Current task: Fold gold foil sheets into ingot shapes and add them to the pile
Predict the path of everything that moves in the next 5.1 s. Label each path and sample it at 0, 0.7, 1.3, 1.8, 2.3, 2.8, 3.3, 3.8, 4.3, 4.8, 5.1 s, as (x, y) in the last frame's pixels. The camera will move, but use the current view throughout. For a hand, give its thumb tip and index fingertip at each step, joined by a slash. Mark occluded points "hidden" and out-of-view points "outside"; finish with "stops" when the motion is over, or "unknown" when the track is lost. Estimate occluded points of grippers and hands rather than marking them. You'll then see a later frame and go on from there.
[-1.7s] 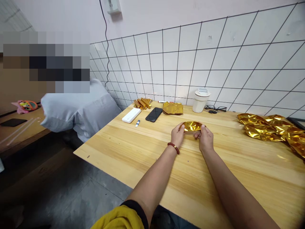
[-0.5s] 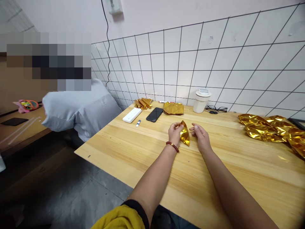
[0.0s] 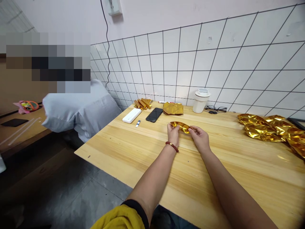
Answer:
folded gold foil piece: (183, 127) (191, 127) stops
left hand: (180, 125)/(175, 122) (184, 123)/(184, 121) (186, 123)/(187, 123) stops
right hand: (189, 129)/(189, 127) (200, 124)/(195, 127) (201, 124)/(196, 125) (199, 125)/(193, 129) (200, 124)/(194, 129) (200, 125)/(194, 130) (199, 125)/(193, 129) stops

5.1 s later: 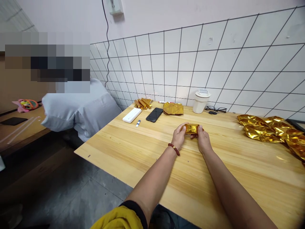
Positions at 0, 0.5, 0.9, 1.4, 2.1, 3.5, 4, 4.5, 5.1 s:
folded gold foil piece: (192, 129) (190, 128) (189, 133) (188, 140) (191, 126) stops
left hand: (188, 125)/(188, 124) (182, 122)/(181, 121) (182, 122)/(183, 123) (186, 123)/(186, 121) (188, 126)/(186, 122) (181, 122)/(183, 123) (184, 123)/(187, 123) stops
right hand: (200, 125)/(191, 129) (200, 125)/(193, 127) (202, 124)/(193, 131) (188, 132)/(188, 133) (199, 125)/(198, 124) (199, 125)/(192, 125) (200, 125)/(194, 128) (199, 125)/(195, 126) (198, 126)/(193, 124)

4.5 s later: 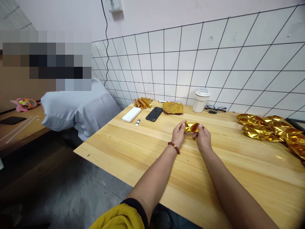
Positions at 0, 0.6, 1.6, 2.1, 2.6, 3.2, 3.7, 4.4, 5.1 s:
folded gold foil piece: (192, 127) (190, 127) (191, 127) (194, 128) (193, 128) (190, 128) (189, 121) (194, 127) (191, 128)
left hand: (186, 123)/(187, 121) (185, 122)/(186, 121) (186, 122)/(187, 121) (188, 123)/(191, 123) (186, 122)/(190, 122) (183, 121)/(185, 121) (192, 127)/(190, 125) (188, 125)/(186, 122) (186, 122)/(187, 122)

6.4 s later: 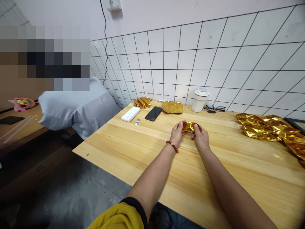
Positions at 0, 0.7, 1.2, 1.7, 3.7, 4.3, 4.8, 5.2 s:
left hand: (182, 120)/(186, 121) (188, 125)/(189, 124) (187, 124)/(188, 124) (182, 120)/(183, 121) unknown
right hand: (195, 124)/(190, 126) (198, 123)/(194, 128) (196, 123)/(192, 127) (197, 123)/(195, 124) (194, 125)/(196, 124) (198, 124)/(196, 123) (197, 124)/(197, 125) (196, 124)/(198, 126)

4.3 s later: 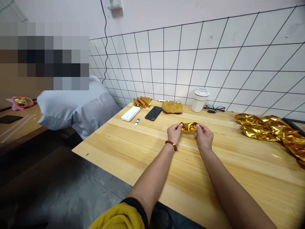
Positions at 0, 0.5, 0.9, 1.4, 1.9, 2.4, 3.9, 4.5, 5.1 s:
folded gold foil piece: (189, 127) (189, 127) (189, 127) (189, 128) (189, 127) (189, 125) (185, 124) (185, 120) (181, 121)
left hand: (182, 124)/(183, 124) (181, 124)/(182, 124) (183, 125)/(182, 126) (181, 124)/(182, 124) (181, 123)/(182, 124) (182, 123)/(181, 122) (185, 122)/(182, 122) (181, 120)/(177, 121) (182, 121)/(179, 125)
right hand: (198, 124)/(196, 124) (197, 124)/(197, 125) (196, 125)/(198, 126) (196, 125)/(197, 127) (196, 125)/(197, 126) (199, 124)/(197, 125) (193, 125)/(191, 131) (190, 127)/(190, 127) (186, 130)/(191, 121)

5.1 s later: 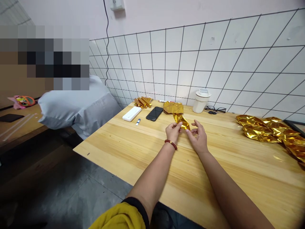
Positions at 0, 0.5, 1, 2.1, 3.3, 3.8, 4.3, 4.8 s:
folded gold foil piece: (182, 122) (185, 125) (186, 127) (193, 125) (190, 127) (191, 129) (192, 129) (189, 128)
left hand: (184, 121)/(180, 126) (182, 120)/(179, 125) (180, 122)/(177, 120) (187, 127)/(183, 122) (187, 125)/(184, 123) (185, 128)/(186, 124) (193, 133)/(190, 123) (189, 125)/(186, 125)
right hand: (187, 130)/(192, 121) (191, 128)/(190, 127) (193, 128)/(192, 126) (198, 125)/(199, 124) (198, 127)/(198, 126) (194, 128)/(195, 125) (200, 129)/(197, 126) (199, 124)/(197, 130)

